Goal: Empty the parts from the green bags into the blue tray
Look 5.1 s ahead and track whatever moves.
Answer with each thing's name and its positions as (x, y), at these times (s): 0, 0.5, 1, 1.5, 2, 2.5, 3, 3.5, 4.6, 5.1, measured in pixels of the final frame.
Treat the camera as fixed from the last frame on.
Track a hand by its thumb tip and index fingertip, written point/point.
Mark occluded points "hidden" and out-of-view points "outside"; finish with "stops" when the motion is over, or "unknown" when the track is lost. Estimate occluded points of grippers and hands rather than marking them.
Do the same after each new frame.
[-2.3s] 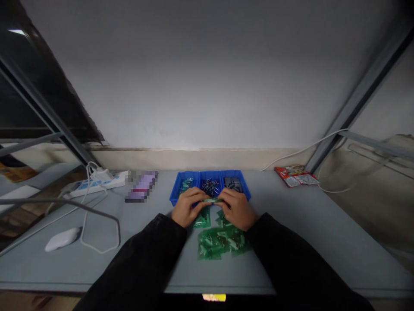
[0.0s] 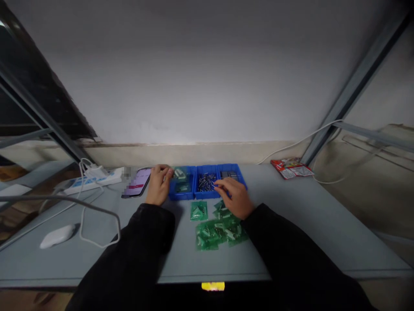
green plastic parts bag: (199, 211) (198, 211) (200, 210) (209, 191) (206, 196) stops
left hand: (173, 170)/(174, 177) (180, 182)/(181, 175) (187, 182)/(184, 186) (208, 204)/(207, 193) (210, 200)/(204, 202) (208, 199)/(198, 205) (208, 199)/(207, 197) (205, 197)/(202, 203) (204, 196)/(204, 200) (206, 198)/(205, 199)
right hand: (216, 188)/(213, 186) (203, 214)/(198, 213) (205, 215)/(202, 214) (213, 193)/(210, 189) (212, 194)/(211, 198) (207, 196)/(218, 200) (209, 194)/(219, 202) (208, 198)/(219, 205) (206, 201)/(216, 207) (207, 200)/(213, 203)

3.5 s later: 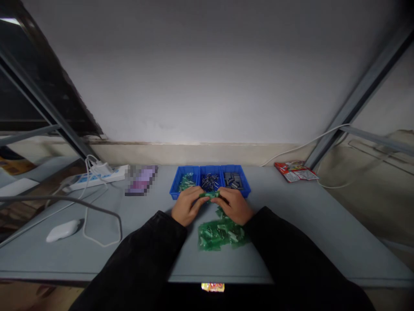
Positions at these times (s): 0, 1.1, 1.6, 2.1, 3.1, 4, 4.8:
left hand: (208, 197)/(206, 203) (207, 196)/(207, 199) (210, 197)/(209, 199) (210, 198)/(205, 205) (209, 200)/(211, 198) (213, 200)/(211, 193) (214, 201)/(209, 193)
right hand: (211, 198)/(223, 205) (210, 201)/(219, 208) (211, 200)/(216, 203) (209, 201)/(220, 208) (212, 202)/(212, 202) (216, 196)/(213, 198) (216, 195)/(217, 199)

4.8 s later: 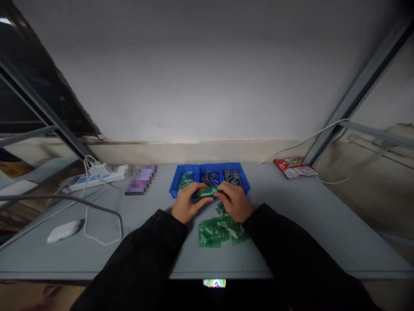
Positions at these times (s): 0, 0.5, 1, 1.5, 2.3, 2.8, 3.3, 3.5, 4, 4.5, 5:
left hand: (214, 199)/(208, 191) (213, 198)/(205, 205) (211, 198)/(206, 204) (210, 196)/(207, 202) (207, 196)/(205, 204) (206, 196)/(204, 203) (205, 197)/(207, 200) (206, 197)/(202, 205) (205, 198)/(201, 206) (209, 197)/(204, 206) (210, 197)/(204, 206)
right hand: (215, 193)/(216, 197) (213, 194)/(223, 202) (213, 195)/(225, 206) (214, 191)/(224, 200) (213, 194)/(223, 202) (211, 196)/(223, 203) (210, 198)/(220, 204) (211, 197)/(220, 205) (210, 200)/(218, 207) (210, 199)/(219, 207) (208, 199)/(223, 206)

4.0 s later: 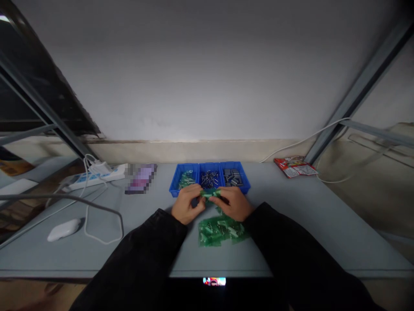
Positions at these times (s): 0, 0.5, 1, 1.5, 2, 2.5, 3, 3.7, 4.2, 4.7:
green plastic parts bag: (210, 194) (212, 194) (212, 193) (210, 195) (187, 173) (185, 176) stops
green plastic parts bag: (223, 226) (223, 226) (223, 226) (223, 226) (223, 226) (223, 226) (223, 226) (220, 221) (208, 211) (213, 185)
left hand: (205, 197)/(201, 205) (209, 196)/(204, 205) (210, 196)/(204, 205) (213, 198)/(204, 205) (186, 175)/(184, 171) (181, 167)/(178, 169) (187, 169)/(184, 162) (216, 228)/(212, 218) (206, 204)/(201, 208) (207, 184)/(207, 183)
right hand: (210, 199)/(218, 205) (210, 198)/(219, 206) (208, 198)/(223, 205) (213, 198)/(222, 203) (233, 172)/(230, 178) (228, 176)/(226, 183) (214, 191)/(216, 196) (214, 193)/(217, 199) (215, 191)/(216, 195) (216, 189)/(216, 188)

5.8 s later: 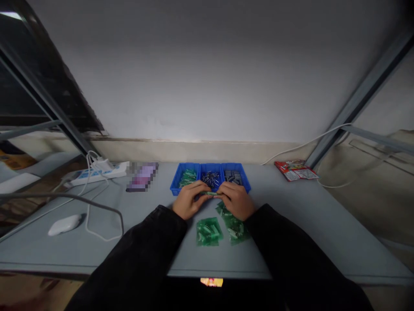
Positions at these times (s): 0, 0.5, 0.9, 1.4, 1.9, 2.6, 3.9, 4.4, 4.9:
green plastic parts bag: (212, 194) (209, 193) (210, 192) (211, 189) (211, 190) (209, 191) (212, 194) (211, 189) (188, 175)
left hand: (211, 195)/(213, 193) (212, 194)/(212, 192) (211, 195)/(213, 192) (210, 192)/(211, 188) (208, 190)/(205, 193) (213, 196)/(210, 193) (211, 194)/(210, 196) (208, 188)/(203, 189) (184, 169)/(179, 162)
right hand: (219, 192)/(218, 199) (216, 194)/(214, 196) (217, 194)/(216, 197) (217, 190)/(217, 191) (216, 192)/(216, 192) (215, 193)/(215, 194) (213, 198)/(214, 196) (217, 189)/(219, 191) (211, 201)/(212, 202)

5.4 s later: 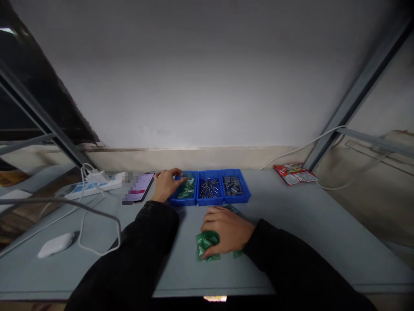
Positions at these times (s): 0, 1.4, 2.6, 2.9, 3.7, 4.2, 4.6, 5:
green plastic parts bag: (209, 240) (230, 196) (212, 199) (213, 201) (213, 203) (210, 207) stops
left hand: (186, 178)/(182, 174) (180, 173)/(181, 173) (208, 202)/(208, 200) (211, 205)/(211, 202) (211, 206)/(212, 205) (208, 206)/(209, 208) (210, 207)/(212, 204) (210, 209)/(212, 207)
right hand: (202, 262)/(205, 237) (227, 190)/(223, 184) (216, 201)/(217, 201) (214, 203)/(214, 204) (215, 204)/(215, 207) (213, 209)/(212, 209) (214, 206)/(214, 208) (214, 209)/(213, 209)

